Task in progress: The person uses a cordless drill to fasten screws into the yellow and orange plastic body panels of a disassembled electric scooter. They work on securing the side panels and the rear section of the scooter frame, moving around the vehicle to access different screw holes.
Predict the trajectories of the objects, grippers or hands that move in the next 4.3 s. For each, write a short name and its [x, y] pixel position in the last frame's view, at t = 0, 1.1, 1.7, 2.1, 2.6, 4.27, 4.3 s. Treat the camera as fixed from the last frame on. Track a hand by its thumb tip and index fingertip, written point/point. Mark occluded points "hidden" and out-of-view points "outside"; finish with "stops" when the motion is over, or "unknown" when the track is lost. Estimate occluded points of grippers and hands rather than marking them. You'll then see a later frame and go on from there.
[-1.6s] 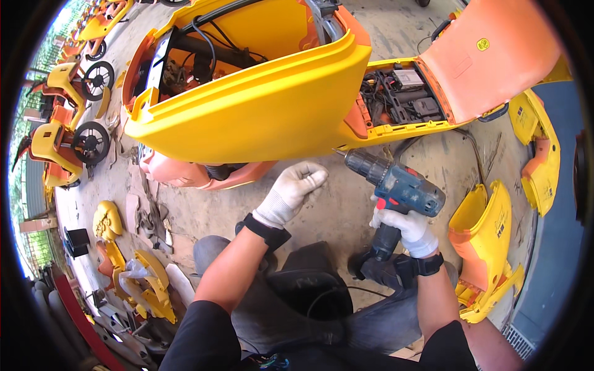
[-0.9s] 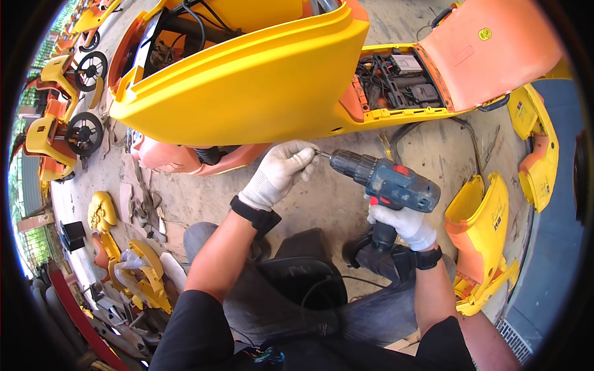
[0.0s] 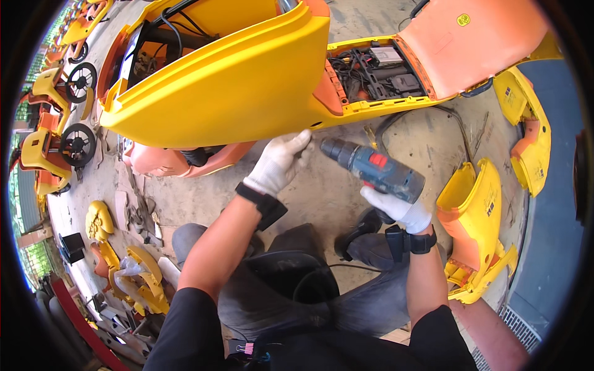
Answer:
blue cordless drill: [381, 172] [392, 132] [384, 118] [382, 87] [378, 81] [383, 166] [382, 166]
left hand: [307, 131]/[311, 139] [350, 115]/[351, 114] [320, 150]/[328, 147] [294, 152]/[305, 150] [293, 138]/[306, 140] stops
right hand: [365, 192]/[367, 177] [380, 152]/[382, 139] [379, 136]/[380, 127] [386, 115]/[396, 117] [386, 109]/[399, 113] [365, 193]/[365, 176] [364, 193]/[364, 176]

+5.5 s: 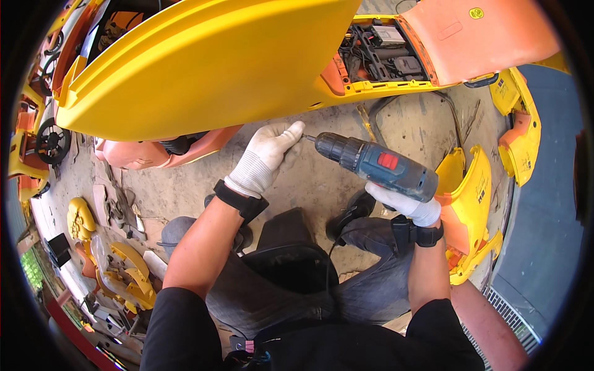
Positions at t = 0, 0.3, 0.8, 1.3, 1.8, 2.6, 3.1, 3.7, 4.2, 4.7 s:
blue cordless drill: [385, 168] [385, 172] [384, 164] [391, 159] [428, 116] [421, 92] [408, 68] [400, 60] [401, 60] [393, 57]
left hand: [299, 123]/[297, 142] [302, 126]/[295, 148] [302, 125]/[298, 144] [284, 106]/[303, 130] [285, 115]/[292, 121] [286, 114]/[292, 121] [287, 114]/[294, 120] [287, 122]/[298, 117] [296, 124]/[305, 126] [295, 122]/[305, 129]
right hand: [372, 191]/[373, 172] [373, 194]/[378, 172] [367, 191]/[367, 170] [373, 190]/[369, 167] [414, 136]/[411, 128] [411, 115]/[411, 111] [410, 96]/[416, 99] [412, 89]/[418, 92] [414, 88]/[420, 92] [415, 83]/[419, 80]

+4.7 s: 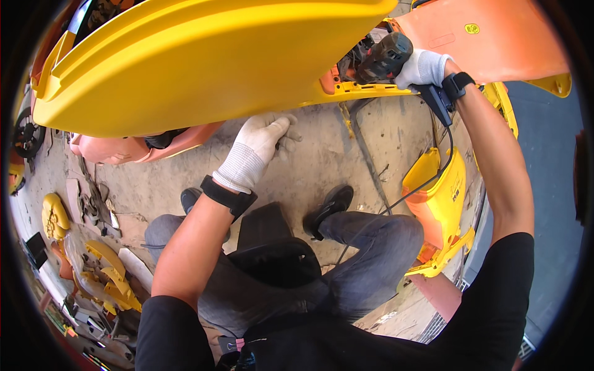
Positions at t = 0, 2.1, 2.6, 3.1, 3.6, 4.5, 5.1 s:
blue cordless drill: [385, 59] [522, 151] [437, 105] [458, 107] [461, 94] [467, 100] [450, 103]
black plastic stool: [271, 248] [282, 255] [278, 237] [325, 240] [395, 221] [414, 228] [414, 228]
left hand: [286, 117]/[295, 124] [271, 264]/[263, 243] [277, 268]/[264, 259] [360, 282]/[346, 281] [407, 248]/[399, 249] [406, 161]/[402, 159] [390, 163]/[383, 156]
right hand: [405, 87]/[408, 84] [498, 141]/[492, 124] [416, 106]/[410, 98] [442, 116]/[439, 104] [450, 106]/[445, 96] [465, 121]/[459, 108] [447, 133]/[440, 119]

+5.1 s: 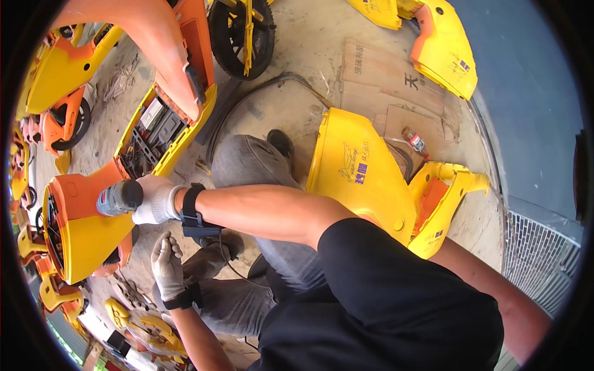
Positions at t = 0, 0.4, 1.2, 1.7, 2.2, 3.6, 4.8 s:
blue cordless drill: [121, 198] [144, 205] [180, 205] [174, 206] [173, 187] [234, 142] [235, 190]
left hand: [163, 239]/[167, 231] [164, 228]/[171, 229] [151, 229]/[155, 220] [144, 230]/[145, 221] [142, 226]/[145, 219] [152, 188]/[157, 179] [155, 181]/[163, 184]
right hand: [138, 217]/[134, 207] [158, 226]/[151, 212] [191, 236]/[188, 227] [198, 234]/[191, 227] [193, 217]/[195, 214] [228, 182]/[215, 165] [240, 198]/[227, 189]

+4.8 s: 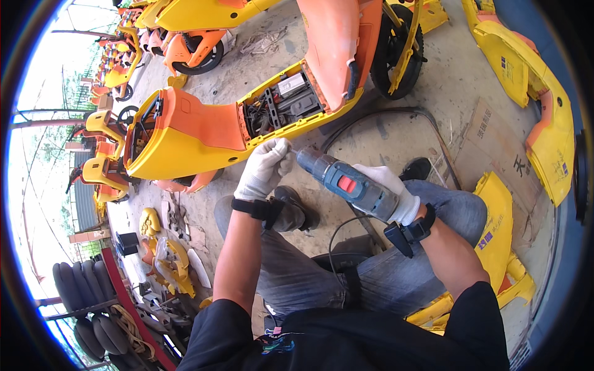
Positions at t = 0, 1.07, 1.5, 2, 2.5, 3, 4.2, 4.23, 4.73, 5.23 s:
blue cordless drill: [351, 185] [384, 142] [380, 135] [376, 136] [375, 134] [374, 135] [348, 134] [358, 133] [409, 123] [390, 124]
left hand: [284, 140]/[289, 146] [354, 100]/[354, 100] [350, 97]/[351, 97] [348, 97]/[350, 97] [327, 92]/[332, 91] [336, 77]/[340, 83] [332, 99]/[338, 99] [330, 103]/[337, 100] [324, 123]/[333, 124] [313, 140]/[324, 141]
right hand: [352, 195]/[345, 181] [366, 150]/[362, 144] [362, 140]/[359, 134] [357, 141]/[354, 135] [353, 136]/[352, 131] [351, 136]/[352, 136] [348, 137]/[352, 134] [353, 135]/[355, 133] [388, 131]/[388, 128] [377, 151]/[373, 148]

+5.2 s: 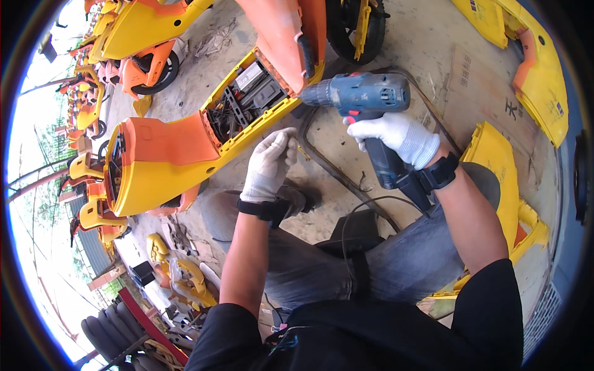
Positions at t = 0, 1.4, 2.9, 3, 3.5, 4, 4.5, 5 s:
blue cordless drill: [362, 96] [351, 105] [351, 108] [350, 108] [349, 111] [350, 111] [343, 115] [345, 114]
left hand: [281, 133]/[294, 130] [265, 135]/[268, 129] [259, 124]/[268, 130] [257, 122]/[267, 131] [262, 126]/[270, 133] [280, 145]/[282, 159] [286, 152]/[288, 163] [286, 147]/[289, 159]
right hand: [352, 131]/[348, 127] [347, 141]/[343, 140] [350, 144]/[341, 138] [350, 143]/[340, 137] [351, 148]/[340, 141] [350, 141]/[352, 138] [345, 141]/[367, 131] [351, 140]/[370, 131]

